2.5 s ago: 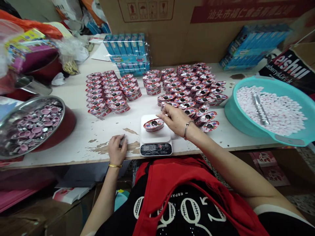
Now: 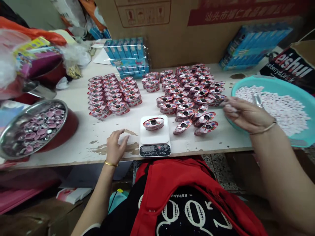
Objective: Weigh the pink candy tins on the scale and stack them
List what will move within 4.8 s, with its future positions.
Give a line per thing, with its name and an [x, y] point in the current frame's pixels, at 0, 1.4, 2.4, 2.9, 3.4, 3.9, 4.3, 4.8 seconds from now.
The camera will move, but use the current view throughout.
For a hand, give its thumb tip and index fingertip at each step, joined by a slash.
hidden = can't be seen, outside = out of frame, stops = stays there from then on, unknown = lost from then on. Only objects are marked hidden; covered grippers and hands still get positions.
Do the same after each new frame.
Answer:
pink oval candy tin: [154, 123] [154, 123] [154, 123] [137, 103] stops
pink oval candy tin: [153, 85] [153, 85] [153, 85] [153, 85] [152, 83] [154, 122] [151, 123] [151, 123]
left hand: [128, 136]/[125, 130] [125, 142]/[122, 139] [146, 136]/[139, 122] [138, 104]/[138, 97] [151, 81]/[153, 83] [155, 125]/[153, 115] [128, 134]/[126, 129] [126, 140]/[124, 136]
right hand: [225, 101]/[229, 101] [163, 103]/[163, 104] [160, 106]/[162, 105] [194, 109]/[191, 110] [206, 113]/[204, 111] [191, 129]/[188, 128] [181, 139]/[180, 140] [156, 119]/[152, 122]

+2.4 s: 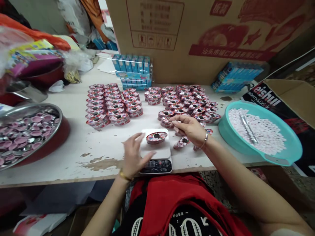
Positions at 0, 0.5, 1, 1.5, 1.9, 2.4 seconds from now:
pink oval candy tin: [157, 138] [140, 115] stops
pink oval candy tin: [154, 99] [154, 99] [155, 98] [158, 136] [155, 137] [155, 137]
left hand: [151, 151]/[144, 135] [142, 116]/[142, 110] [156, 96]/[157, 97] [161, 139]/[158, 130] [131, 147]/[128, 142] [126, 154]/[124, 149]
right hand: [171, 123]/[170, 121] [201, 128]/[197, 127] [211, 131]/[208, 130] [200, 147]/[195, 145] [189, 157]/[187, 157] [162, 134]/[159, 136]

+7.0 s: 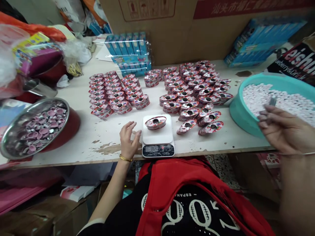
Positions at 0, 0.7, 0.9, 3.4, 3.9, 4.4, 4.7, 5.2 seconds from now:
pink oval candy tin: [152, 81] [152, 81] [152, 81] [147, 75] [159, 121] [157, 123] stops
left hand: [140, 131]/[137, 123] [140, 129]/[137, 121] [143, 128]/[141, 120] [150, 75]/[150, 77] [160, 124]/[158, 120] [132, 135]/[130, 130] [131, 140]/[128, 134] [130, 140]/[127, 135]
right hand: [262, 111]/[259, 107] [182, 106]/[178, 97] [236, 99]/[232, 95] [249, 109]/[246, 109] [244, 111]/[241, 110] [268, 100]/[274, 101] [201, 104]/[201, 101] [156, 119]/[154, 120]

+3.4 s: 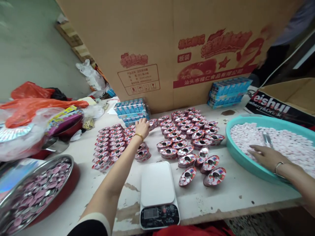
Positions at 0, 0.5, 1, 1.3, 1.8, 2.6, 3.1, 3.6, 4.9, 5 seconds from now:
pink oval candy tin: [146, 126] [160, 173] [158, 175] stops
handful of white candies: hidden hidden hidden [198, 155] [194, 158] [188, 165] [203, 214] [197, 215] [187, 213] [194, 214]
left hand: [149, 126]/[149, 127] [159, 178]/[157, 174] [132, 194]/[130, 186] [131, 199]/[128, 190] [130, 199]/[127, 191] [130, 199]/[128, 192] [140, 196]/[136, 181] [153, 178]/[152, 174] stops
right hand: [250, 149]/[247, 148] [246, 150]/[244, 149] [261, 143]/[265, 145] [194, 156]/[193, 153] [155, 172]/[154, 174] [183, 162]/[182, 158] [196, 204]/[196, 200] [189, 203]/[188, 202] [182, 202]/[180, 203] [189, 202]/[186, 203]

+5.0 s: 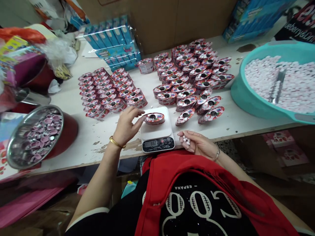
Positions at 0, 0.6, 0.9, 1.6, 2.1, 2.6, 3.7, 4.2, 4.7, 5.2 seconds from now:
pink oval candy tin: [155, 118] [155, 118] [156, 118] [116, 114] stops
pink oval candy tin: [146, 66] [146, 66] [146, 66] [146, 66] [146, 66] [146, 66] [146, 66] [149, 81] [152, 102] [152, 117]
handful of white candies: [186, 140] [187, 140] [174, 140] [199, 141] [199, 142] [198, 142] hidden hidden [205, 142] [195, 150]
left hand: [146, 117]/[146, 115] [151, 118]/[149, 119] [159, 122]/[158, 121] [136, 125]/[137, 115] [138, 125]/[137, 111] [130, 123]/[130, 113] [136, 75]/[132, 67] unknown
right hand: [183, 133]/[180, 134] [184, 133]/[181, 134] [172, 129]/[168, 135] [195, 134]/[192, 133] [195, 135]/[191, 132] [195, 135]/[191, 133] [190, 131]/[184, 134] unknown

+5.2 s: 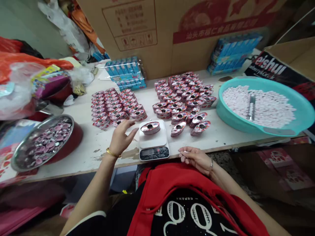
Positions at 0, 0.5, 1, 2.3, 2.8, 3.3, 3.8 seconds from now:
left hand: [138, 129]/[137, 122] [133, 142]/[133, 137] [143, 137]/[143, 127] [152, 119]/[152, 119] [148, 110]/[148, 112] [147, 136]/[150, 128] [128, 135]/[129, 129]
right hand: [180, 153]/[180, 152] [163, 135]/[164, 135] [146, 128]/[147, 127] [241, 117]/[243, 116] [241, 120]/[244, 117] [256, 115]/[258, 112] [241, 105]/[243, 104]

